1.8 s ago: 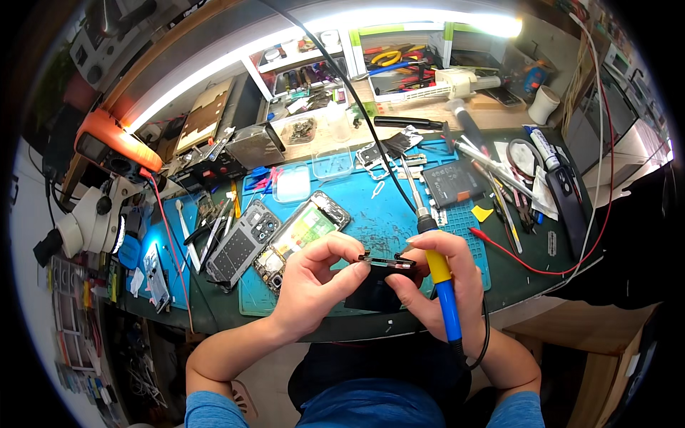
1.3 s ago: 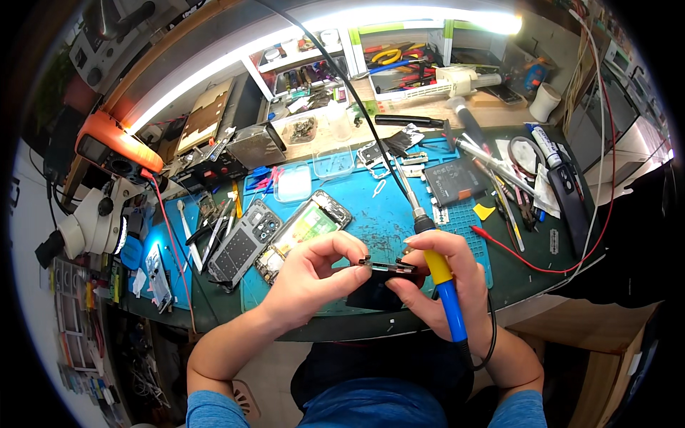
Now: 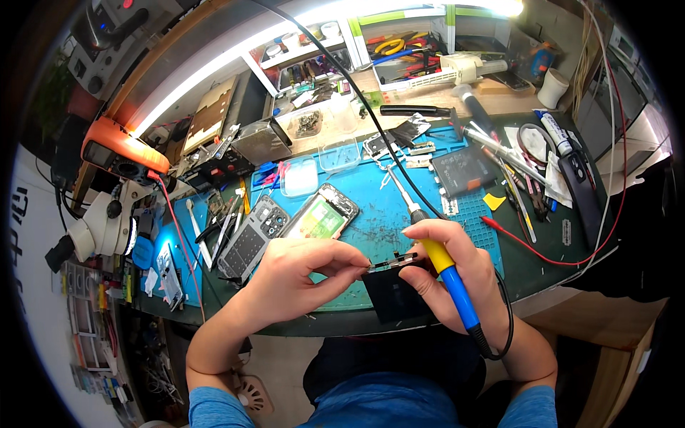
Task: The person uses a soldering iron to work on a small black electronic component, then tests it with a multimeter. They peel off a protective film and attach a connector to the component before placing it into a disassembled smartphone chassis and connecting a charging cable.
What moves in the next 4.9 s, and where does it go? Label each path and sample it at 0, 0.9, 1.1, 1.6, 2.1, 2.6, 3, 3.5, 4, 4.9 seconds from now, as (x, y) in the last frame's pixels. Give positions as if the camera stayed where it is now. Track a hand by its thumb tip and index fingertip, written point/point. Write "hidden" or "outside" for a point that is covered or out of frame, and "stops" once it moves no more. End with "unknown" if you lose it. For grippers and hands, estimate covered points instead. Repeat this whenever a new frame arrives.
blue and yellow soldering iron: (438, 256) (430, 261) (431, 261) (436, 258) (461, 255) (534, 234) (522, 261) (501, 291) (495, 296) (492, 298)
black phone battery with orange tab: (394, 290) (395, 295) (396, 296) (397, 289) (400, 280) (405, 270) (406, 278) (411, 276) stops
left hand: (356, 273)/(362, 264) (359, 287)/(366, 276) (361, 288)/(367, 275) (368, 281)/(370, 263) (382, 277)/(381, 247) (410, 292)/(411, 241) (407, 308)/(412, 255) (410, 302)/(413, 255) stops
right hand: (404, 275)/(410, 232) (401, 276)/(403, 236) (401, 275)/(404, 235) (404, 271)/(409, 231) (414, 272)/(438, 225) (510, 253)/(524, 199) (495, 309)/(506, 242) (473, 307)/(489, 273) (483, 296)/(487, 281) (482, 295)/(485, 282)

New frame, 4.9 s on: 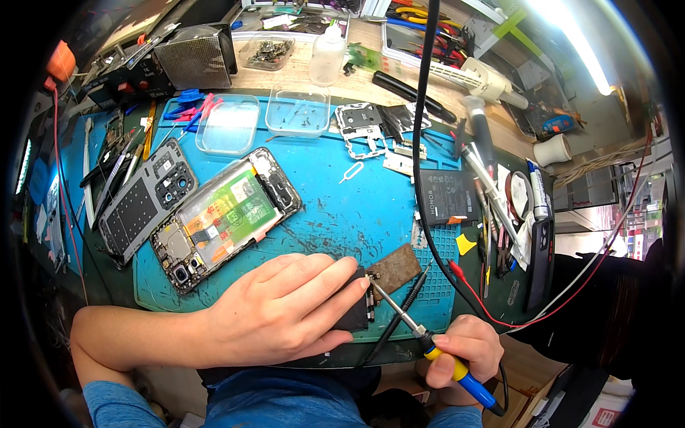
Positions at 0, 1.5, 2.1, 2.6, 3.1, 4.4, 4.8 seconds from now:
blue and yellow soldering iron: (441, 356) (430, 361) stops

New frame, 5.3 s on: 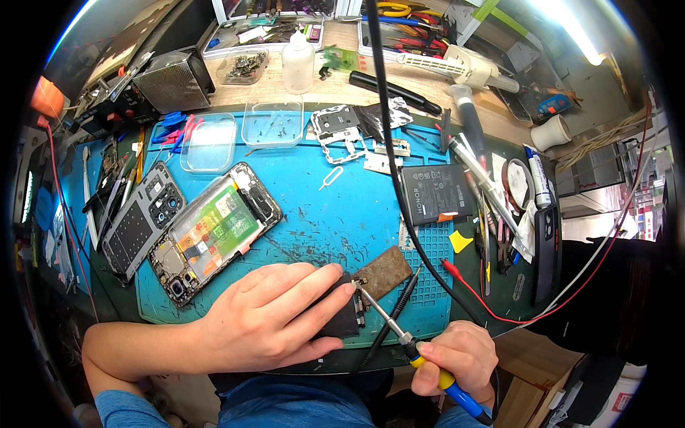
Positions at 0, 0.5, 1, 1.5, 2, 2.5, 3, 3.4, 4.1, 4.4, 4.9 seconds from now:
blue and yellow soldering iron: (423, 363) (421, 362) (451, 373) (452, 373) (599, 314) hidden hidden hidden hidden hidden hidden
black phone battery with orange tab: (341, 315) (341, 315) (341, 315) (338, 316) (337, 305) (283, 306) (263, 313) stops
black multimeter probe: (393, 314) (393, 314) (393, 314) (393, 314) (393, 314) (393, 314) (393, 314) (393, 314) (434, 402) (397, 355) (334, 419)
red multimeter probe: hidden hidden hidden hidden hidden hidden (297, 330) (297, 330) (297, 330) (307, 343) outside
right hand: (417, 357)/(420, 345) (416, 357)/(419, 344) (431, 385)/(453, 360) (450, 382)/(463, 360) (606, 346)/(604, 295) unknown

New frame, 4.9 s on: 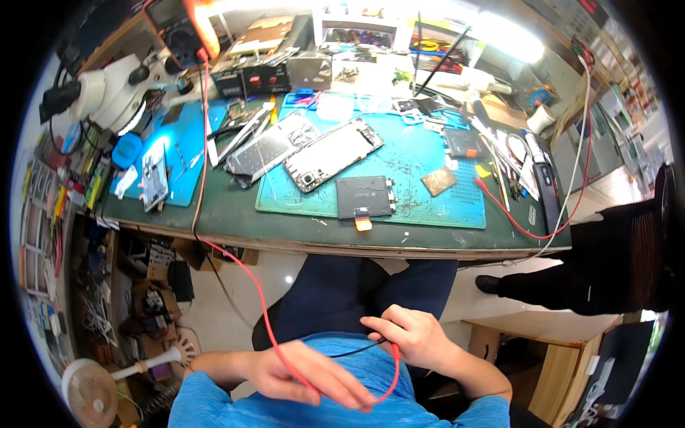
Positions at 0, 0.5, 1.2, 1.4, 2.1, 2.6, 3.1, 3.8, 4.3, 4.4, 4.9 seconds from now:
black multimeter probe: (401, 334) (410, 322) (482, 238) (446, 230) (437, 229) (441, 229) (435, 231) (443, 229) (443, 227) (442, 228) (438, 233)
red multimeter probe: (395, 351) (333, 355) (300, 166) (332, 170) (337, 198) (339, 206) (337, 201) (359, 201) (358, 199) (360, 198) (342, 216)
left hand: (314, 404)/(353, 407) (357, 353)/(382, 340) (325, 156)/(349, 155) (365, 166)/(375, 162) (367, 200)/(375, 184) (367, 212)/(378, 197) (366, 202)/(375, 189) (378, 203)/(381, 190) (376, 202)/(380, 191) (381, 200)/(384, 189) (370, 222)/(381, 209)
right hand: (373, 339)/(368, 321) (366, 342)/(363, 331) (497, 233)/(459, 219) (416, 215)/(423, 195) (407, 220)/(411, 208) (408, 218)/(413, 207) (405, 222)/(410, 213) (416, 218)/(416, 214) (415, 217)/(415, 213) (416, 217)/(419, 216) (408, 220)/(412, 213)

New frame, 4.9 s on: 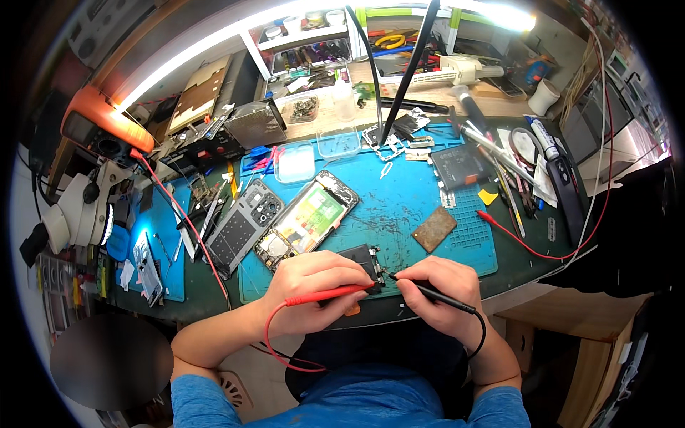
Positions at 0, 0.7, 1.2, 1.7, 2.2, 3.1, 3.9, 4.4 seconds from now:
red multimeter probe: (327, 294) (342, 288) (324, 286) (326, 290) (326, 292) (328, 293) (355, 284) (333, 289)
left hand: (359, 295)/(367, 282) (365, 295)/(367, 281) (359, 284)/(366, 270) (358, 287)/(364, 272) (358, 287)/(364, 272) (358, 288)/(365, 273) (371, 286)/(373, 272) (362, 286)/(368, 271)

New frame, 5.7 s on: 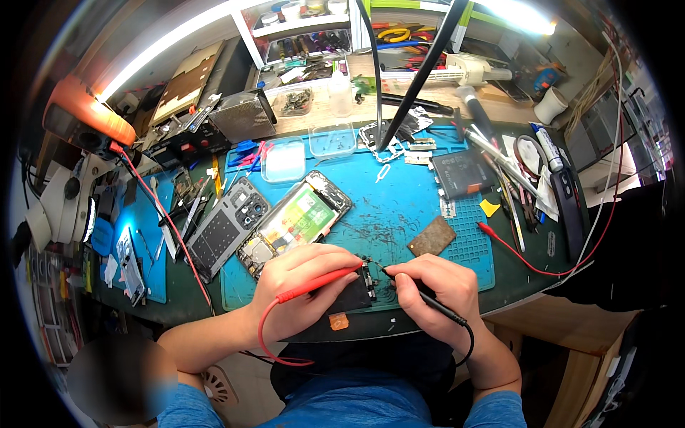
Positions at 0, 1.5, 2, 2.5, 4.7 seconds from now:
black phone battery with orange tab: (352, 293) (352, 293) (352, 293) (323, 310) (372, 310)
black multimeter probe: (430, 301) (453, 283) (289, 383) hidden hidden
red multimeter probe: (318, 282) (306, 281) (280, 395) hidden hidden
left hand: (351, 278)/(356, 262) (347, 272)/(353, 257) (298, 393)/(310, 398) (296, 377)/(299, 359) (332, 334)/(350, 320)
right hand: (400, 281)/(396, 271) (421, 257)/(419, 242) (340, 353)/(328, 332) (349, 323)/(336, 314) (398, 326)/(375, 322)

